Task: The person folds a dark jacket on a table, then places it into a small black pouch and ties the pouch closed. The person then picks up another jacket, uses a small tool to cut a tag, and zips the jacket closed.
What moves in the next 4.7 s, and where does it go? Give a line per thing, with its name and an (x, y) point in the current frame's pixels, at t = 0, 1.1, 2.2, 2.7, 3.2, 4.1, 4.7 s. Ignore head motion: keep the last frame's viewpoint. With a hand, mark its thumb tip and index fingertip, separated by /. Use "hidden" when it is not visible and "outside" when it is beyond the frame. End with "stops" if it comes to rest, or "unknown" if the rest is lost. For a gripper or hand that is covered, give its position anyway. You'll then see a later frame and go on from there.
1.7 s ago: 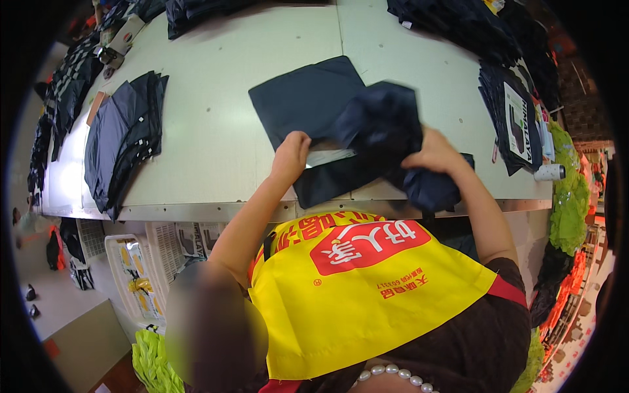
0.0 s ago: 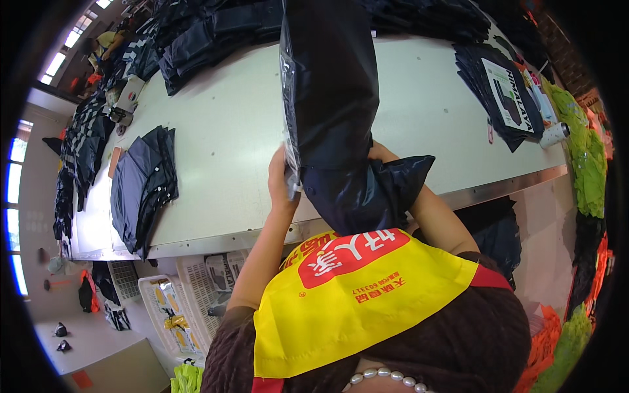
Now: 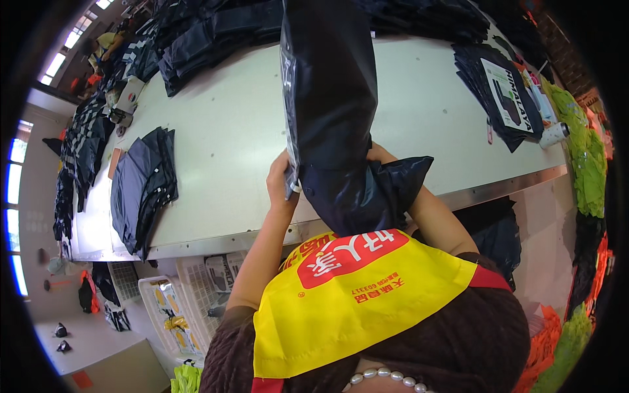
black pouch with HIMALAYA label: (329, 88) (339, 121) (334, 109) (334, 113) (333, 113) (333, 114) (339, 115)
folded dark navy garment: (362, 194) (360, 168) hidden hidden hidden hidden hidden
left hand: (303, 176)/(289, 152) (322, 211)/(324, 204) (346, 167)/(347, 181) (434, 244)/(431, 236) (513, 242)/(508, 234) (339, 113)/(337, 107) (370, 117)/(366, 114)
right hand: (355, 153)/(341, 136) (353, 128)/(352, 120) (339, 150)/(321, 133) (351, 147)/(333, 136) (351, 148)/(332, 138) (354, 130)/(345, 124) (347, 118)/(347, 117)

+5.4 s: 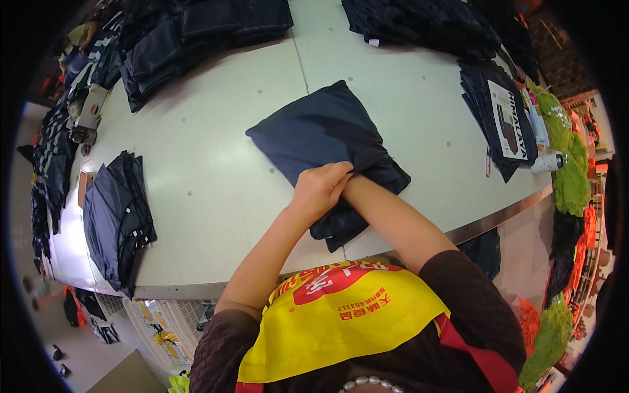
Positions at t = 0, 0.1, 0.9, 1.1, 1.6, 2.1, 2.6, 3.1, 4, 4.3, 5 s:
black pouch with HIMALAYA label: (324, 149) (325, 145) (332, 153) (340, 174) (342, 178) (344, 169) (354, 170) (345, 170) (355, 177) (357, 178) (353, 185)
left hand: (349, 175)/(347, 169) (355, 180)/(358, 174) (299, 184)/(296, 149) (294, 186)/(293, 153) (308, 235)/(307, 225) (322, 234)/(323, 229) (327, 220)/(323, 212) (347, 242)/(337, 235) (387, 232)/(387, 228) (346, 243)/(333, 235) (320, 246)/(314, 237)
right hand: (308, 142)/(307, 126) (307, 142)/(306, 124) (349, 192)/(357, 176) (344, 241)/(337, 216) (338, 203)/(323, 180) (345, 204)/(329, 174) (369, 195)/(333, 164) (358, 213)/(339, 213) (380, 215)/(377, 206) (389, 219)/(387, 211) (335, 233)/(322, 233)

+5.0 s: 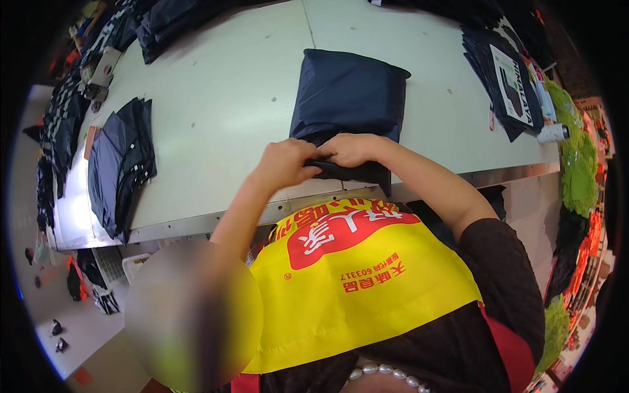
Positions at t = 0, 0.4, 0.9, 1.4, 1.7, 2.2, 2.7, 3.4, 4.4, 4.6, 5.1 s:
black pouch with HIMALAYA label: (349, 110) (345, 116) (338, 109) (347, 111) (358, 120) (355, 119) (360, 132) (313, 137) (200, 276) (178, 272) (214, 254)
left hand: (315, 168)/(308, 157) (329, 174)/(310, 164) (339, 148)/(335, 142) (349, 154)/(344, 153) (356, 162)/(352, 158) (357, 162)/(353, 159) (312, 145)/(321, 152) (385, 160)/(354, 119) (210, 314)/(205, 313) (186, 307)/(187, 313) (272, 279)/(272, 277)
right hand: (331, 160)/(319, 162) (348, 143)/(351, 128) (358, 134)/(360, 137) (406, 136)/(405, 138) (418, 153)/(418, 162) (396, 152)/(403, 156) (316, 187)/(314, 180) (401, 126)/(385, 116) (205, 278)/(190, 254) (175, 264)/(160, 247) (319, 241)/(317, 223)

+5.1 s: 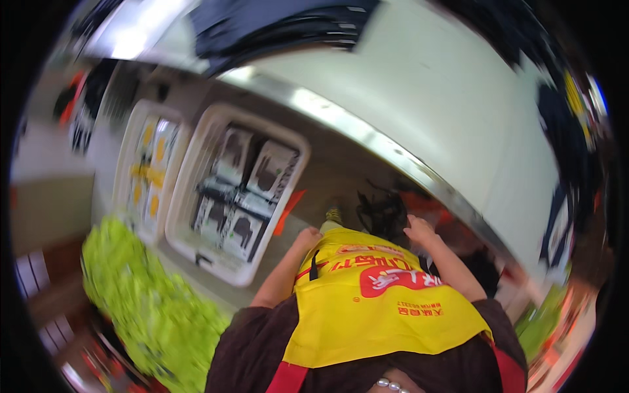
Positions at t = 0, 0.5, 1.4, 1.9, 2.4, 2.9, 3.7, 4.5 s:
loose dark navy jacket: hidden (464, 293) (471, 294) (494, 329) (493, 289) (501, 286) (538, 256) (513, 291)
left hand: (322, 235)/(317, 233) (448, 201)/(450, 197) (492, 212)/(495, 198) (485, 224)/(494, 216) (439, 234)/(442, 219) (582, 220)/(592, 234) (440, 225)/(445, 193) (433, 220)/(442, 206)
right hand: (405, 229)/(409, 214) (382, 292)/(384, 291) (450, 289)/(453, 291) (474, 317)/(472, 317) (524, 309)/(537, 295) (542, 307)/(570, 326) unknown

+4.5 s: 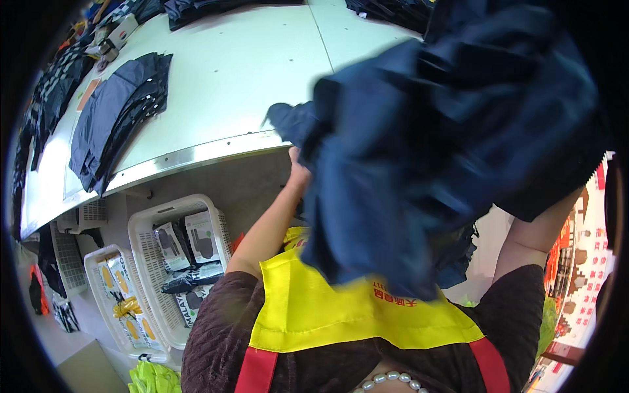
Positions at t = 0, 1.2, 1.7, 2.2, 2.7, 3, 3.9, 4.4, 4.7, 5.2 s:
loose dark navy jacket: (423, 147) (359, 84) (340, 76) (324, 69) (325, 59) (332, 43) (343, 56) (349, 67) (353, 56) (336, 72)
left hand: (321, 169)/(319, 153) (116, 92)/(114, 89) (237, 101)/(221, 91) (251, 82)/(236, 82) (274, 99)/(269, 96) (312, 108)/(308, 108) (265, 78)/(259, 70) (243, 71)/(246, 74) (267, 68)/(268, 60) (322, 128)/(322, 127)
right hand: (483, 119)/(477, 110) (486, 106)/(488, 99) (398, 85)/(405, 68) (394, 72)/(400, 66) (386, 83)/(389, 87) (355, 72)/(354, 66) (373, 102)/(373, 89) (381, 109)/(381, 108) (399, 97)/(400, 92) (384, 94)/(381, 92)

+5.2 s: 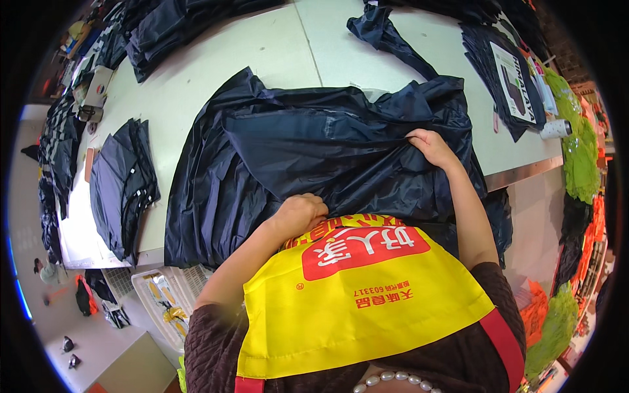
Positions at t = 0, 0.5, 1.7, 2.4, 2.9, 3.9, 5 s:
loose dark navy jacket: (324, 169) (312, 164) (295, 146) (274, 146) (266, 144) (332, 148) (336, 144)
small pink thread snips: (495, 121) (495, 121) (495, 121) (432, 56) (259, 102) (432, 109) (484, 103)
left hand: (322, 216)/(322, 212) (348, 177)/(324, 136) (225, 116)/(227, 116) (231, 112)/(230, 110) (237, 117)/(229, 112) (287, 135)/(282, 121) (344, 160)/(336, 127)
right hand: (407, 144)/(404, 137) (368, 122)/(376, 87) (493, 129)/(497, 131) (444, 66)/(430, 52) (269, 101)/(279, 114) (420, 110)/(424, 117) (433, 110)/(447, 102)

